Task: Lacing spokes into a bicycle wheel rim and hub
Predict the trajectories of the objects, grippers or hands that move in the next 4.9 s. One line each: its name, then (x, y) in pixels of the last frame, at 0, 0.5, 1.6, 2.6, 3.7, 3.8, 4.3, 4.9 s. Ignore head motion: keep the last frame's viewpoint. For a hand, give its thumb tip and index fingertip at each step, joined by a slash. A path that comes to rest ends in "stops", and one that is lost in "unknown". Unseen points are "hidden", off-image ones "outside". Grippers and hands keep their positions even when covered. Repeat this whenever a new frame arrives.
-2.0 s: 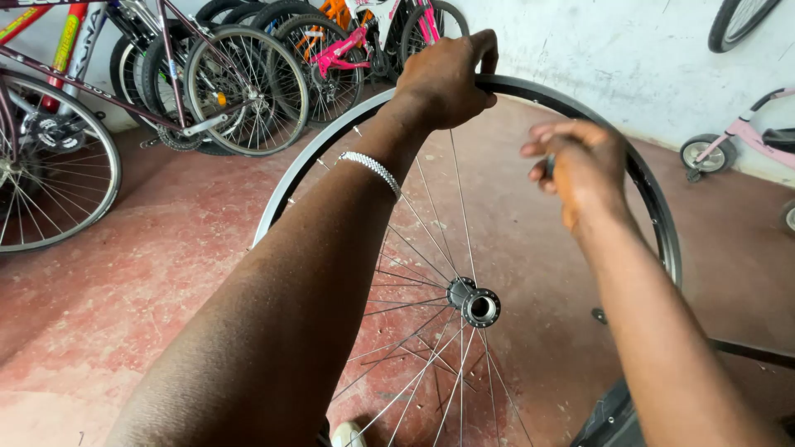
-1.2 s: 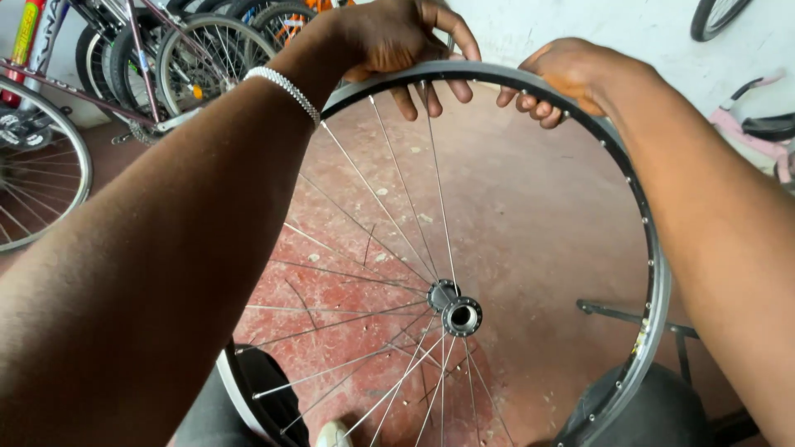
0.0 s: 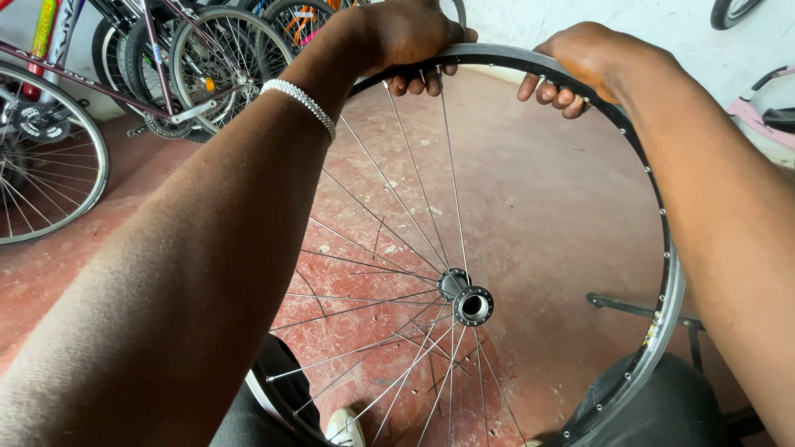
partly spoked bicycle wheel: (462, 286) (463, 283) (437, 270) (434, 262) (440, 262) (441, 262) (443, 264) (448, 264)
round metal spoke wrench: hidden hidden (562, 135) (460, 189) (495, 65) (497, 69) stops
thin metal spoke: (455, 181) (456, 178) (476, 165) (475, 149) (473, 175) (473, 178) (469, 189) (476, 188)
left hand: (471, 32)/(442, 78) (472, 20)/(448, 64) (505, 29)/(465, 69) (506, 28)/(436, 69) (508, 20)/(446, 65) (510, 18)/(450, 66) (491, 6)/(450, 59) (494, 4)/(456, 55)
right hand: (541, 62)/(526, 95) (548, 60)/(531, 89) (553, 122)/(559, 100) (468, 188)/(455, 175) (497, 71)/(493, 60) (505, 62)/(496, 58) (492, 51)/(500, 71) (523, 62)/(498, 70)

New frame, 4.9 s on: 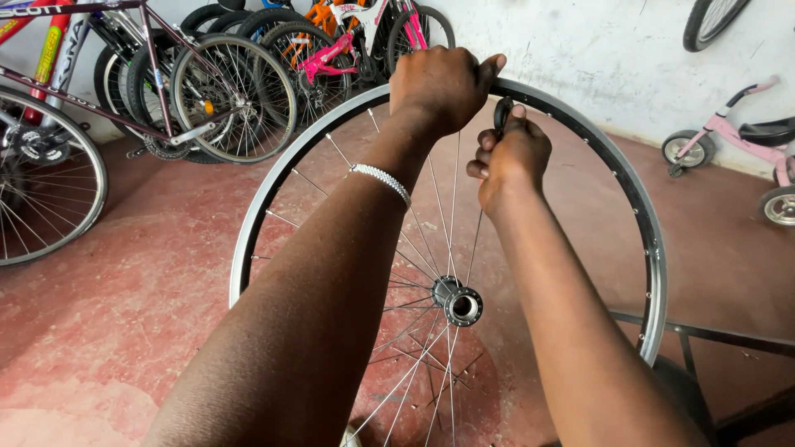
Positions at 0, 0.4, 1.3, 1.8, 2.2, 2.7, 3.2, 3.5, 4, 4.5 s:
round metal spoke wrench: (503, 115) (504, 116) (515, 113) (516, 111) (511, 111) (507, 109) (504, 108) (515, 106) stops
thin metal spoke: (479, 221) (483, 215) (490, 225) (491, 222) (488, 216) (490, 216) (483, 203) (495, 200) (495, 207) (497, 199)
left hand: (499, 57)/(461, 98) (502, 56)/(459, 102) (514, 54)/(474, 96) (510, 56)/(485, 69) (511, 60)/(484, 71) (512, 57)/(488, 69) (506, 56)/(483, 66) (508, 56)/(479, 69) (509, 50)/(472, 71) (517, 50)/(470, 90)
right hand: (525, 108)/(501, 114) (520, 119)/(503, 109) (538, 99)/(498, 111) (542, 100)/(498, 113) (557, 102)/(503, 110) (527, 94)/(516, 118) (502, 114)/(494, 107) (544, 95)/(513, 104) (543, 104)/(511, 111) (537, 99)/(503, 94)

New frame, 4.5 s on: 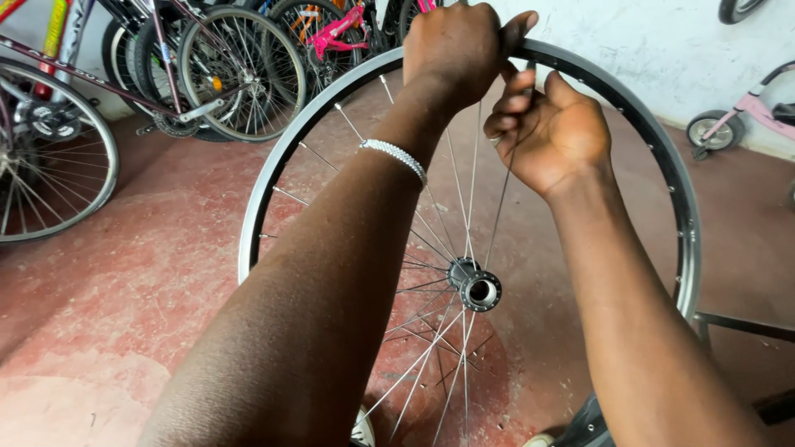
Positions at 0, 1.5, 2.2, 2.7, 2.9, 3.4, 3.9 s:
round metal spoke wrench: (530, 78) (522, 126) (516, 129) hidden hidden hidden hidden
left hand: (533, 17)/(483, 62) (527, 14)/(477, 55) (520, 19)/(481, 46) (520, 19)/(483, 37) (514, 25)/(490, 32) (512, 28)/(491, 35) (515, 21)/(489, 36)
right hand: (553, 70)/(518, 64) (538, 67)/(521, 70) (528, 67)/(519, 70) (527, 65)/(512, 79) (529, 73)/(520, 77) (524, 71)/(518, 69) (521, 69)/(508, 72)

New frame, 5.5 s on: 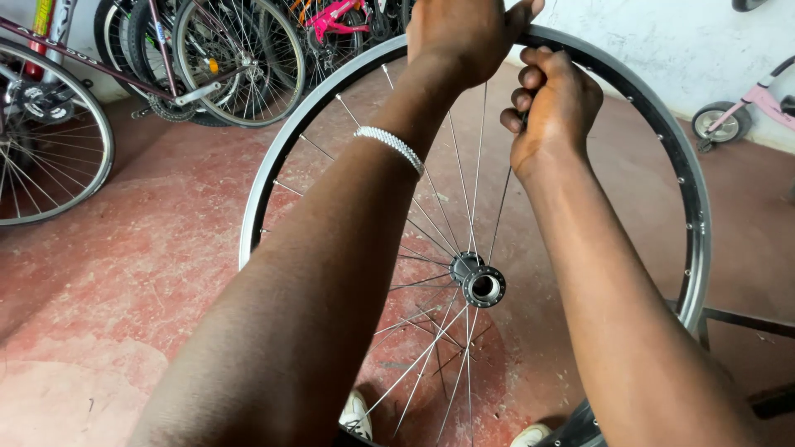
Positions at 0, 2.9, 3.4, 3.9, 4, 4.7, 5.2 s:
partly spoked bicycle wheel: (477, 267) hidden (465, 235) (541, 217) (529, 214) (490, 214) (463, 196)
round metal spoke wrench: (523, 119) hidden hidden (597, 197) (581, 190) (525, 186) (485, 169)
thin metal spoke: (509, 171) (505, 183) (505, 158) (559, 205) (550, 204) (500, 202) (468, 184)
right hand: (549, 55)/(533, 51) (535, 55)/(520, 50) (539, 71)/(527, 64) (584, 147)/(574, 159) (577, 143)/(566, 161) (523, 144)/(507, 159) (486, 136)/(474, 148)

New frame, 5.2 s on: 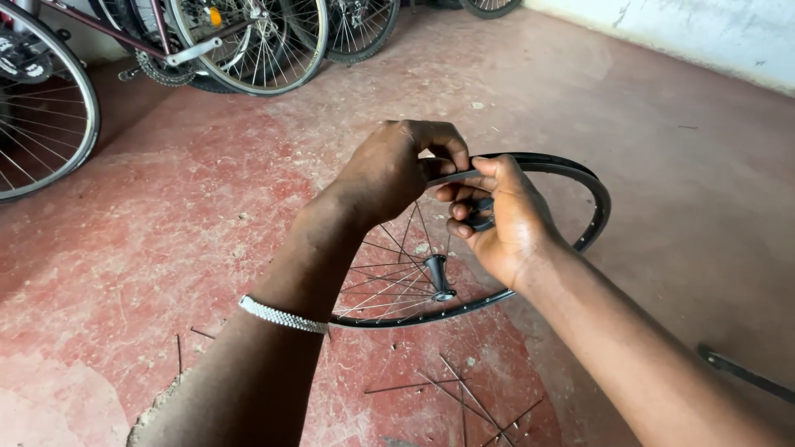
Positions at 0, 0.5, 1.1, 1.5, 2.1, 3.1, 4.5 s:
partly spoked bicycle wheel: (440, 266) (397, 244) (389, 241) (375, 245) (371, 257) (360, 247) (358, 248)
round metal spoke wrench: (479, 214) (429, 196) (409, 201) (396, 206) hidden hidden hidden
thin metal spoke: (448, 243) (400, 223) hidden hidden hidden (390, 272) (409, 318)
left hand: (447, 162)/(465, 165) (395, 152)/(405, 145) (354, 199)/(351, 207) (361, 173)/(366, 186) (372, 162)/(381, 187) (371, 152)/(341, 168) (377, 146)/(355, 159)
right hand: (479, 153)/(458, 173) (426, 148)/(411, 166) (401, 159)/(388, 175) (402, 154)/(385, 178) (390, 175)/(387, 180) (405, 280)/(404, 282) (410, 332)/(414, 334)

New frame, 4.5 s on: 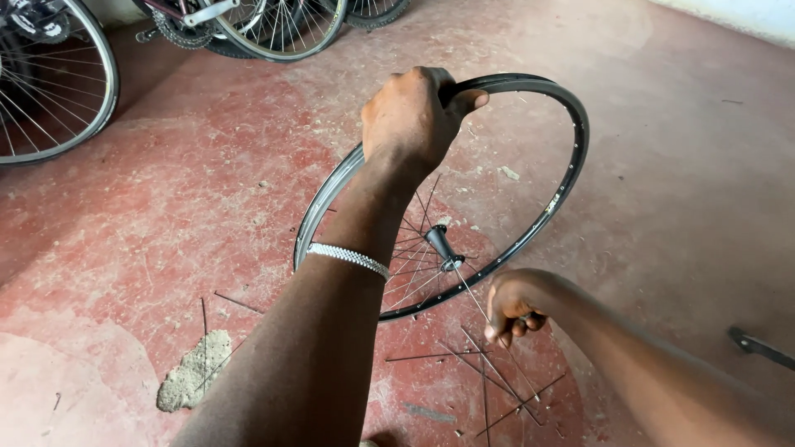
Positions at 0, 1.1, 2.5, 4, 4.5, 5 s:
partly spoked bicycle wheel: (441, 233) (459, 218) (455, 222) (476, 224) (447, 223) (482, 228)
round metal spoke wrench: hidden (499, 236) (484, 228) (550, 178) (505, 201) (486, 174)
thin metal spoke: (494, 328) (522, 340) stops
left hand: (486, 97)/(451, 115) (444, 119)/(439, 108) (464, 119)/(463, 97) (474, 158)/(478, 131) (452, 124)/(447, 99) (487, 137)/(483, 132)
right hand: (489, 339)/(492, 342) (482, 214)/(492, 226) (479, 220)/(482, 211) (569, 164)/(569, 171) (506, 194)/(510, 182) (484, 176)/(483, 165)

